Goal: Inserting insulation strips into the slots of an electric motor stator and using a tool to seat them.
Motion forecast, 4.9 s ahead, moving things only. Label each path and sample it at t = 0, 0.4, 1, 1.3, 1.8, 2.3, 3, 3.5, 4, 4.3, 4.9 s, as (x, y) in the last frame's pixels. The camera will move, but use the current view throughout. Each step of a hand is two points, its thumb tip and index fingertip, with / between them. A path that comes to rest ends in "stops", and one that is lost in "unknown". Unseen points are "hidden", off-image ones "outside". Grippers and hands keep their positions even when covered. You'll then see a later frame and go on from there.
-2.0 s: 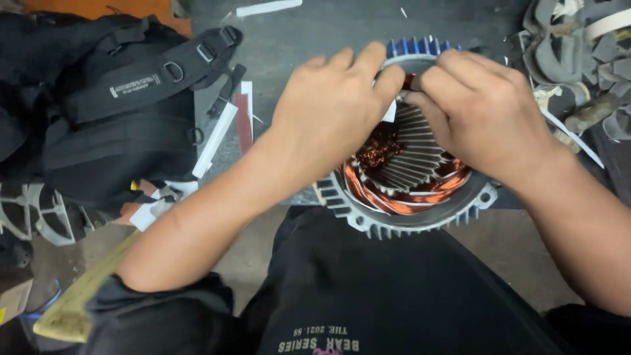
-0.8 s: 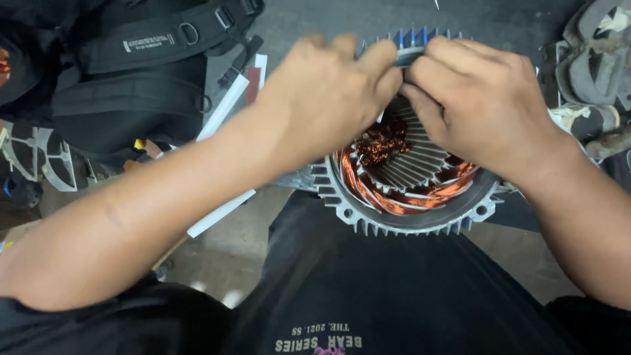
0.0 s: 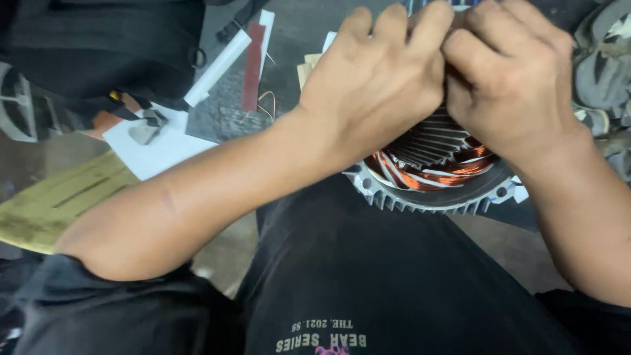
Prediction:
finned motor stator with copper windings: (434, 113) (437, 114) (435, 110) (437, 112) (437, 109) (443, 104) (430, 120) (428, 126) (422, 129) (422, 129) (432, 124)
bunch of white insulation papers: (329, 41) (353, 46) (330, 80) (319, 104) (421, 93) (373, 69) outside outside outside hidden hidden
white insulation paper piece: hidden hidden hidden hidden hidden hidden hidden hidden hidden outside (601, 153)
left hand: (426, 46)/(413, 59) (434, 61)/(424, 78) (407, 61)/(405, 72) (391, 69)/(387, 74) (391, 75)/(389, 71) (365, 78)/(394, 28) outside outside outside outside outside/(412, 13)
right hand: (461, 32)/(458, 52) (456, 34)/(459, 32) (461, 28)/(456, 48) (436, 19)/(432, 36) (449, 34)/(424, 37) outside (459, 68)/(462, 47) (476, 62)/(487, 57) outside outside (583, 163)/(604, 135)

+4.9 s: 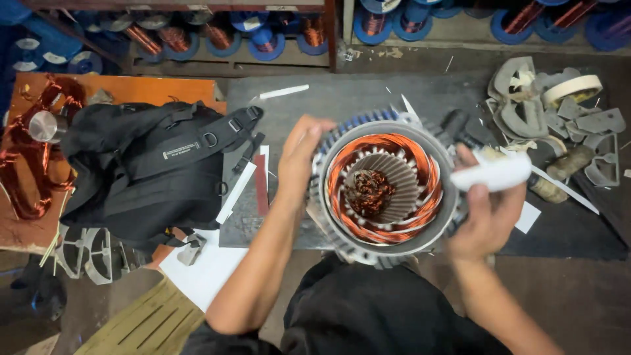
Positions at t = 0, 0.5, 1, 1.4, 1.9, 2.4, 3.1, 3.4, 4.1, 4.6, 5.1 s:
finned motor stator with copper windings: (383, 187) (395, 190) (394, 189) (390, 187) (387, 186) (385, 186) (398, 185) (388, 181) (397, 182) (395, 182) (393, 176)
bunch of white insulation papers: hidden hidden hidden hidden (293, 171) (295, 168) (358, 167) (308, 133) (291, 189) (298, 203) (296, 169)
white insulation paper piece: (491, 175) (433, 139) (388, 157) (380, 146) (379, 158) hidden hidden hidden hidden hidden hidden
left hand: (321, 126)/(335, 131) (310, 157)/(324, 151) (309, 151)/(323, 153) (304, 151)/(321, 152) (300, 154)/(316, 153) (300, 153)/(315, 152) (342, 158)/(349, 147) (364, 149)/(360, 146) (342, 172)/(345, 177) (341, 172)/(343, 177) (351, 154)/(349, 151)
right hand: (479, 185)/(491, 162) (452, 150)/(444, 129) (400, 158)/(399, 163) (383, 148)/(386, 143) (393, 143)/(378, 148) (364, 152)/(354, 156) (383, 143)/(389, 148) (382, 146)/(395, 146) (370, 146)/(365, 146) (377, 145)/(363, 148) (380, 144)/(379, 143)

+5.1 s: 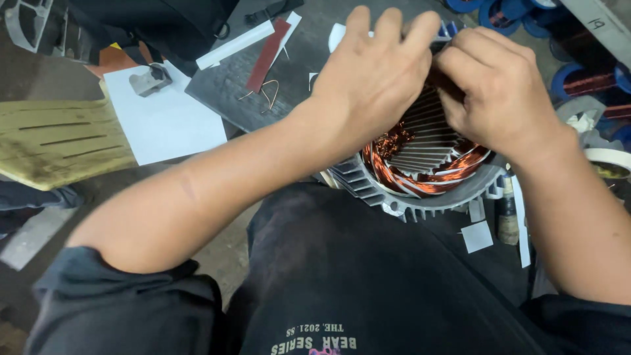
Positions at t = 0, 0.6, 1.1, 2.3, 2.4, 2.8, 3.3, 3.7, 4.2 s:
bunch of white insulation papers: (337, 37) (351, 38) (329, 65) (327, 99) (322, 103) (333, 96) (326, 87) (339, 70) (325, 90)
left hand: (410, 62)/(408, 59) (421, 64)/(418, 65) (403, 72)/(399, 73) (393, 79)/(397, 94) (395, 80)/(398, 95) (402, 81)/(402, 86) (401, 80)/(401, 78) (415, 81)/(411, 80) (400, 86)/(399, 75)
right hand: (445, 75)/(447, 70) (445, 60)/(447, 60) (445, 59)/(432, 56) (426, 72)/(425, 63) (427, 74)/(423, 65) (447, 55)/(432, 54) (441, 67)/(433, 66) (426, 60)/(450, 72) (425, 51)/(425, 44)

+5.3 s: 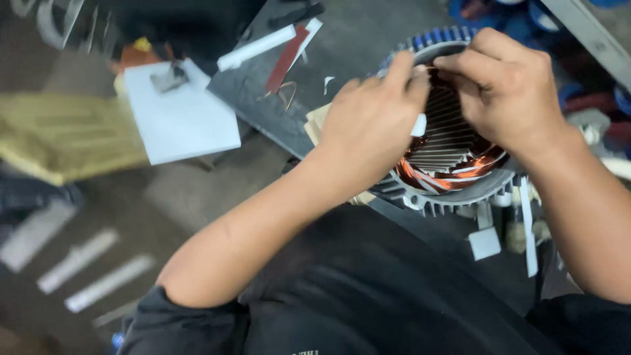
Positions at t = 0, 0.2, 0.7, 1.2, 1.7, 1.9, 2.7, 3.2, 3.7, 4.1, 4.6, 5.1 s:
finned motor stator with copper windings: (442, 123) (441, 124) (429, 130) (424, 136) (424, 136) (424, 136) (420, 135) (429, 145) (429, 139) (430, 133) (433, 135) (426, 138)
bunch of white insulation papers: (418, 125) (344, 78) outside outside outside outside (382, 23) (363, 38) (364, 33) (376, 54) (391, 62) (405, 10)
white insulation paper piece: hidden hidden hidden hidden (587, 200) (537, 236) (482, 99) (481, 105) (446, 105) (445, 87) (416, 89) hidden
left hand: (406, 100)/(414, 79) (372, 71)/(389, 42) outside/(371, 1) outside outside outside/(473, 4) (410, 15)/(422, 26) (396, 41)/(408, 30) (396, 35)/(410, 23) (409, 43)/(417, 30) (416, 50)/(422, 41) (455, 65)/(447, 73)
right hand: (460, 65)/(445, 65) (521, 75)/(519, 77) (529, 154)/(542, 156) (464, 25)/(498, 9) (559, 203)/outside (535, 240)/(551, 239) (468, 121)/(465, 122) (456, 122)/(455, 128) (475, 104)/(456, 91) (458, 80)/(461, 95) (468, 85)/(457, 101) (468, 98)/(475, 109)

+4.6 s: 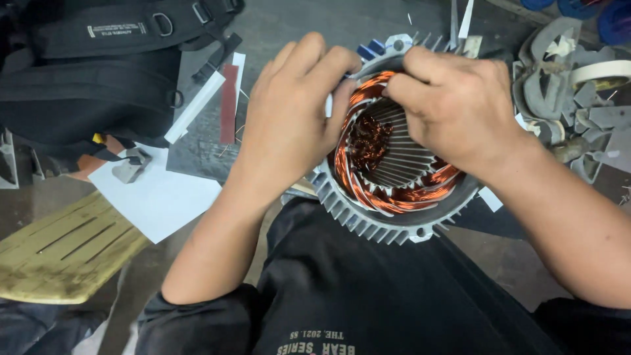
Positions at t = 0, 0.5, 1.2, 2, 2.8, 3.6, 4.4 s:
bunch of white insulation papers: (329, 105) (322, 32) (320, 32) (292, 58) (268, 121) (280, 119) (294, 112)
left hand: (350, 81)/(352, 72) (399, 67)/(394, 76) (382, 91)/(377, 96) (370, 94)/(372, 86) (342, 101)/(348, 103) (353, 99)/(356, 91) (368, 103)/(368, 102)
right hand: (421, 76)/(416, 99) (427, 88)/(438, 98) (422, 90)/(426, 100) (413, 83)/(424, 85) (392, 71)/(381, 72) (410, 78)/(414, 81) (405, 77)/(418, 91)

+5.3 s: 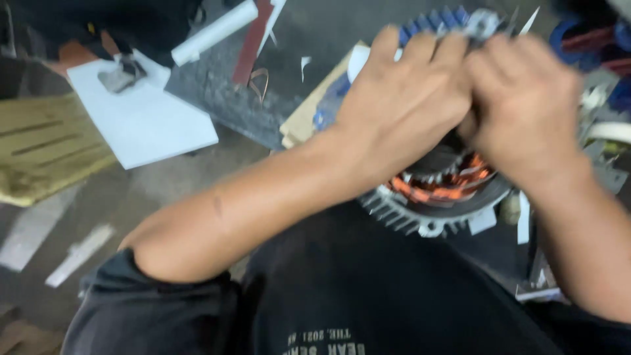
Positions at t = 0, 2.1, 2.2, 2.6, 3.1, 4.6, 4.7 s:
finned motor stator with copper windings: (434, 123) (452, 135) (443, 128) (436, 128) (439, 125) (435, 131) (433, 129)
bunch of white insulation papers: (358, 61) (331, 72) (332, 68) (333, 76) (335, 53) (335, 72) (331, 68)
left hand: (441, 76)/(442, 80) (424, 76)/(437, 52) (411, 80)/(425, 67) (423, 73)/(424, 73) (427, 68)/(428, 65) (423, 70)/(425, 73) (423, 68)/(423, 72)

